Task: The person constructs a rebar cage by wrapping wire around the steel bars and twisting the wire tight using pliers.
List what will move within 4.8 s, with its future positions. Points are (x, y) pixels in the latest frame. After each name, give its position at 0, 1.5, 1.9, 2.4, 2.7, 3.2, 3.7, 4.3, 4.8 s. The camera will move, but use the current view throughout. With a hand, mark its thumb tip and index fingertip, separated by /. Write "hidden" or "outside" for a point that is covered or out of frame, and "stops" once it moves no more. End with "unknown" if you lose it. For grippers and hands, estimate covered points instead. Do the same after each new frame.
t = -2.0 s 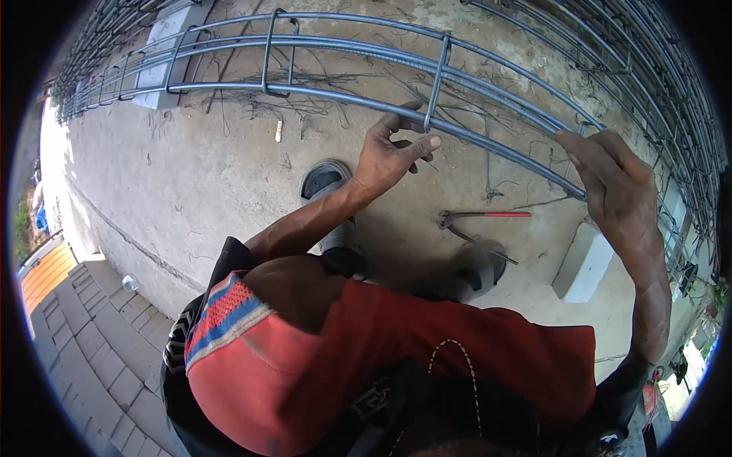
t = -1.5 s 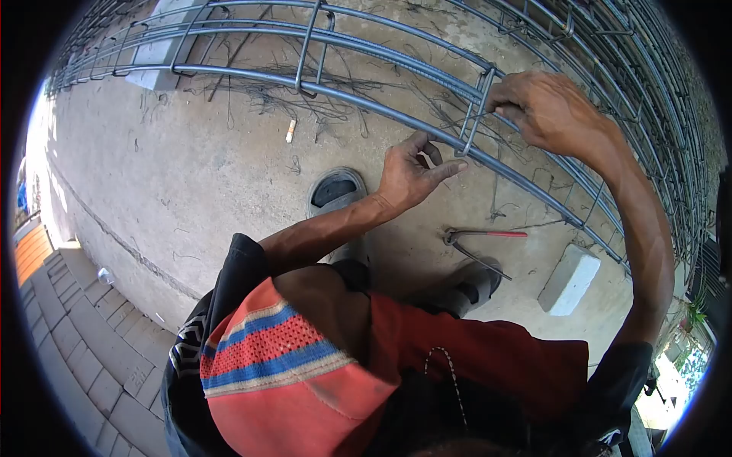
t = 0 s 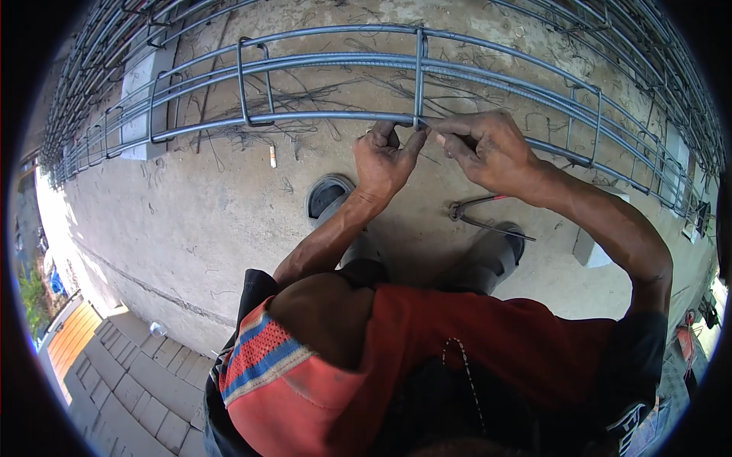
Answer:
piece of thin tie wire: (422, 128) (409, 127) (425, 126) (420, 121) (422, 122) (422, 121) (411, 138) (412, 149) (413, 120)
left hand: (424, 133)/(405, 135) (412, 129)/(394, 146) (424, 132)/(394, 146) (413, 129)/(396, 134) (419, 133)/(401, 139) (413, 136)/(395, 131) (397, 152)/(390, 158) (414, 150)/(409, 153) (410, 152)/(400, 146)
right hand: (448, 144)/(431, 122) (457, 134)/(458, 118) (437, 134)/(438, 115) (424, 100)/(429, 94) (420, 105)/(428, 109) (426, 106)/(438, 110) (418, 158)/(419, 153) (415, 174)/(413, 162) (433, 137)/(419, 121)

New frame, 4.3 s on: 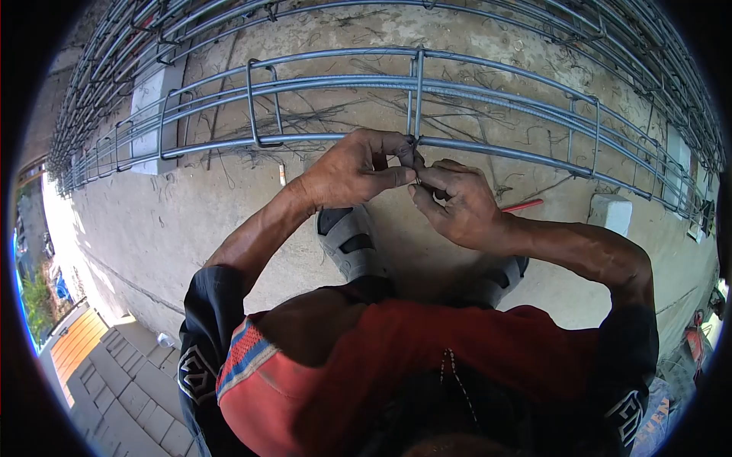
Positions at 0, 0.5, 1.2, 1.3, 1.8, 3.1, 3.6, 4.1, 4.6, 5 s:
red-handled pliers: (512, 209) (512, 209) (512, 209) (512, 209) (512, 209) (493, 228) (557, 168) (415, 48) (495, 17) (470, 38)
piece of thin tie wire: (416, 169) (417, 141) (409, 156) (407, 149) (418, 153) (419, 151) (423, 144) (425, 156) stops
left hand: (417, 172)/(413, 174) (414, 172)/(404, 167) (394, 173)/(384, 186) (386, 157)/(371, 177) (369, 150)/(395, 151) (411, 127)/(423, 117) (416, 128)/(429, 121) (419, 124)/(430, 118) (418, 131)/(422, 116) (425, 139)/(425, 118)
right hand: (419, 194)/(417, 182) (436, 158)/(422, 143) (425, 144)/(430, 133) (428, 149)/(435, 138) (434, 64)/(448, 21) (502, 243)/(492, 214) (572, 193)/(540, 153) (421, 37)/(427, 41) (502, 23)/(521, 29) (454, 42)/(459, 47)

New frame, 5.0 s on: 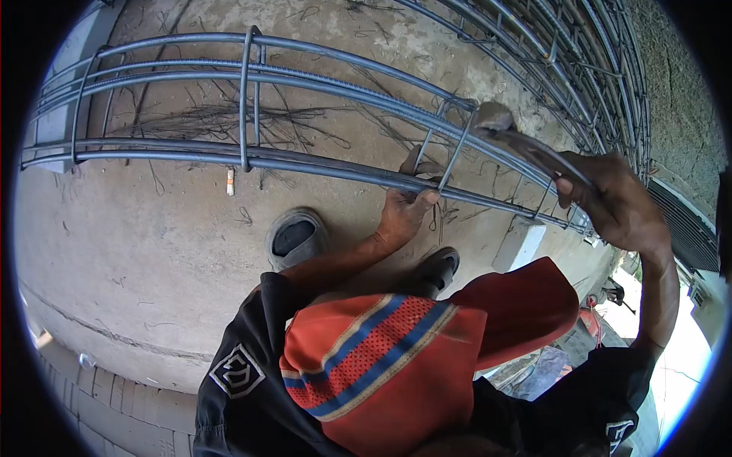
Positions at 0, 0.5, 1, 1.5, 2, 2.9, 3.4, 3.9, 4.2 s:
red-handled pliers: (549, 158) (470, 149) (562, 111) (536, 102) (516, 111) (581, 141) (563, 125) (560, 123) (566, 119)
left hand: (437, 191)/(429, 159) (444, 194)/(431, 162) (444, 193)/(431, 159) (435, 197)/(451, 157) (481, 106)/(477, 98) (445, 159)/(454, 104) (474, 141)/(451, 104) (480, 151)/(450, 103) (473, 148)/(442, 110)
right hand: (559, 186)/(544, 169) (499, 167)/(508, 166) (604, 131)/(566, 87) (502, 139)/(521, 140) (497, 134)/(501, 139) (595, 167)/(596, 123) (593, 144)/(576, 93) (583, 136)/(572, 90) (587, 133)/(576, 87)

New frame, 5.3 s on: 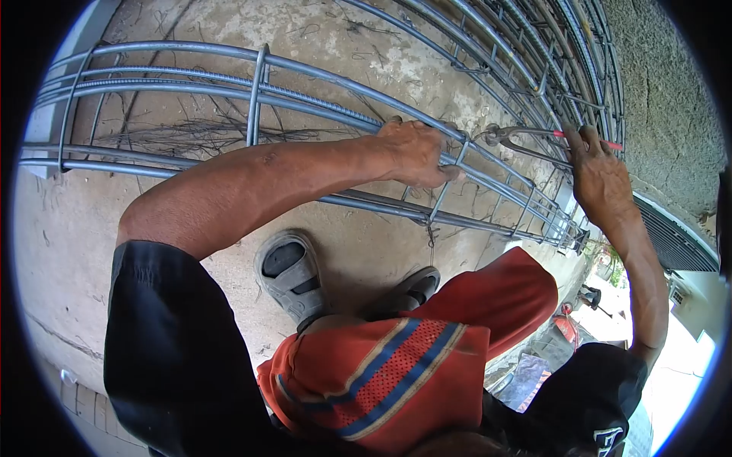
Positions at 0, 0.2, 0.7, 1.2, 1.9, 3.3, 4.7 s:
red-handled pliers: (551, 145) (544, 151) (542, 158) (541, 162) (539, 154) (540, 144) (539, 162)
left hand: (458, 180)/(435, 141) (459, 179)/(435, 143) (461, 180)/(434, 143) (461, 178)/(436, 143) (463, 179)/(435, 147) (464, 179)/(426, 153) (464, 190)/(417, 157)
right hand: (579, 160)/(571, 132) (571, 162)/(567, 121) (566, 168)/(552, 119) (559, 167)/(554, 138) (542, 157)/(560, 152) (553, 162)/(555, 111) (539, 153)/(571, 198)

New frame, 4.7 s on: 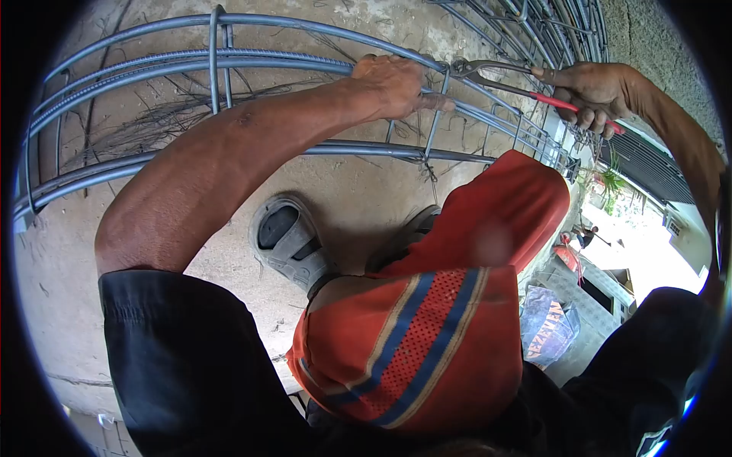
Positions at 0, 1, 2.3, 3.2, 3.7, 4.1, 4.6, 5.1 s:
left hand: (458, 120)/(400, 94) (458, 114)/(402, 92) (455, 112)/(409, 83) (449, 109)/(410, 82) (449, 113)/(408, 88) (454, 113)/(403, 91) (452, 114)/(411, 82) (450, 111)/(405, 88)
right hand: (532, 76)/(571, 121) (555, 102)/(555, 70) (535, 88)/(563, 119) (562, 102)/(542, 59) (532, 74)/(574, 119) (567, 87)/(542, 46) (544, 118)/(559, 108) (540, 87)/(559, 62)

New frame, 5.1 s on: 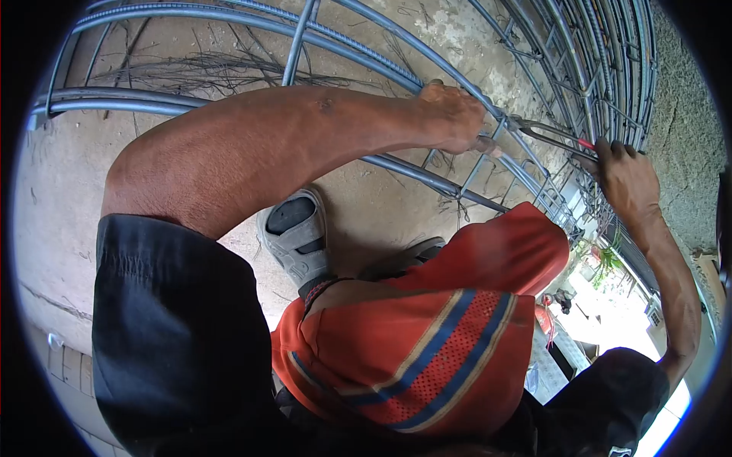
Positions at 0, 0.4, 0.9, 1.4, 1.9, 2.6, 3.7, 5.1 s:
red-handled pliers: (576, 146) (576, 162) (586, 147) (583, 148) (588, 138) (571, 165) (566, 192) (462, 247)
left hand: (496, 160)/(460, 123) (498, 163)/(467, 124) (500, 161)/(473, 118) (499, 160)/(481, 120) (501, 162)/(460, 123) (498, 160)/(462, 119) (498, 156)/(461, 121) (441, 259)/(424, 250)
right hand: (581, 164)/(604, 145) (579, 201)/(584, 148) (612, 167)/(598, 121) (610, 177)/(591, 126) (610, 168)/(594, 115) (572, 180)/(584, 194) (556, 176)/(560, 192) (465, 258)/(459, 244)

